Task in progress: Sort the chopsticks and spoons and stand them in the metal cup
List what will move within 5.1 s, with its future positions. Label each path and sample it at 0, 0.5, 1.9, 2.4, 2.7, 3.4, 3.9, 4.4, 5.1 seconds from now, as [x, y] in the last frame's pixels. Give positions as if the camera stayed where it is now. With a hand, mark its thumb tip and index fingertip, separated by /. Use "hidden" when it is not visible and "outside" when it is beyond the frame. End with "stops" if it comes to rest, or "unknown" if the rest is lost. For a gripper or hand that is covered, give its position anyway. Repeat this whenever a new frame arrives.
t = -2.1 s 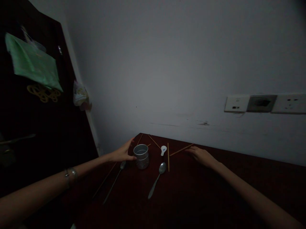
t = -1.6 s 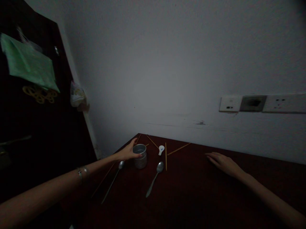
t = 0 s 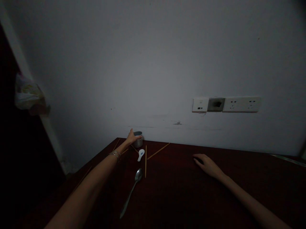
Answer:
shorter metal spoon: [133, 188] [133, 188] [120, 175] [123, 170] stops
left hand: [141, 136]/[134, 128] [126, 154]/[125, 156] [124, 170]/[120, 179] [125, 156]/[125, 165] [119, 147]/[120, 154] [182, 172]/[181, 167] [178, 169]/[173, 163] stops
right hand: [195, 160]/[192, 156] [187, 161]/[182, 157] [163, 163]/[156, 158] [172, 165]/[165, 159] [179, 164]/[172, 158] [206, 173]/[203, 165] [220, 179]/[216, 172] stops

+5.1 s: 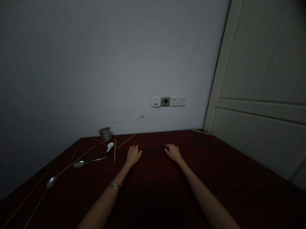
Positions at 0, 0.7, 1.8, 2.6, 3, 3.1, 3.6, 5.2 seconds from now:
wooden chopstick: [126, 141] [126, 141] [126, 141] [126, 141] [126, 141] [126, 141] [126, 141] [129, 131]
left hand: [140, 150]/[138, 148] [140, 151]/[138, 147] [139, 151]/[138, 148] [140, 152]/[138, 149] [140, 152]/[138, 149] [140, 152]/[139, 149] [119, 137]/[119, 139] [120, 133]/[118, 135]
right hand: [166, 149]/[165, 146] [166, 149]/[165, 146] [167, 150]/[165, 147] [167, 150]/[165, 147] [166, 150]/[165, 148] [166, 150]/[165, 147] [143, 142]/[139, 141] [133, 132]/[131, 132]

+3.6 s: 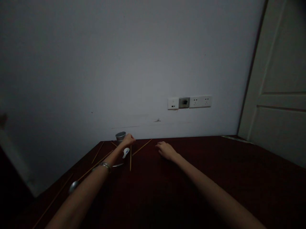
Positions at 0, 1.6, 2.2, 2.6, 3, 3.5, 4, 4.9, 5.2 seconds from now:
wooden chopstick: [131, 158] [132, 154] [156, 151] [166, 171] [170, 175] [169, 175] [169, 176] stops
wooden chopstick: [142, 147] [144, 136] [163, 151] [172, 169] [173, 173] [171, 175] [170, 177] stops
left hand: [135, 141]/[134, 144] [135, 138]/[134, 140] [154, 127]/[152, 131] [164, 142]/[160, 147] [165, 145]/[162, 151] [166, 146]/[162, 151] [165, 146]/[162, 152] [166, 147]/[164, 153] [168, 148]/[166, 153]
right hand: [160, 150]/[156, 147] [149, 137]/[147, 137] [163, 135]/[163, 135] [170, 147]/[168, 148] [169, 151]/[168, 151] [167, 153]/[166, 153] [166, 155]/[166, 155] stops

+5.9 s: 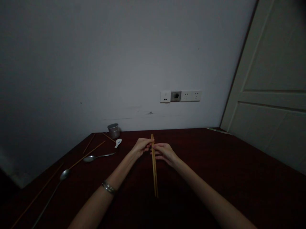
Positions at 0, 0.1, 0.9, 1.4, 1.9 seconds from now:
wooden chopstick: [153, 165] [153, 167] [144, 175] [144, 175] [144, 178]
wooden chopstick: [155, 165] [155, 167] [146, 176] [146, 175] [146, 178]
left hand: [155, 140]/[153, 143] [154, 141]/[151, 144] [147, 151]/[143, 154] [148, 151]/[143, 155] [145, 155]/[140, 158]
right hand: [153, 147]/[151, 148] [152, 148]/[151, 148] [142, 164]/[148, 169] [144, 166]/[145, 170] [142, 169]/[143, 171]

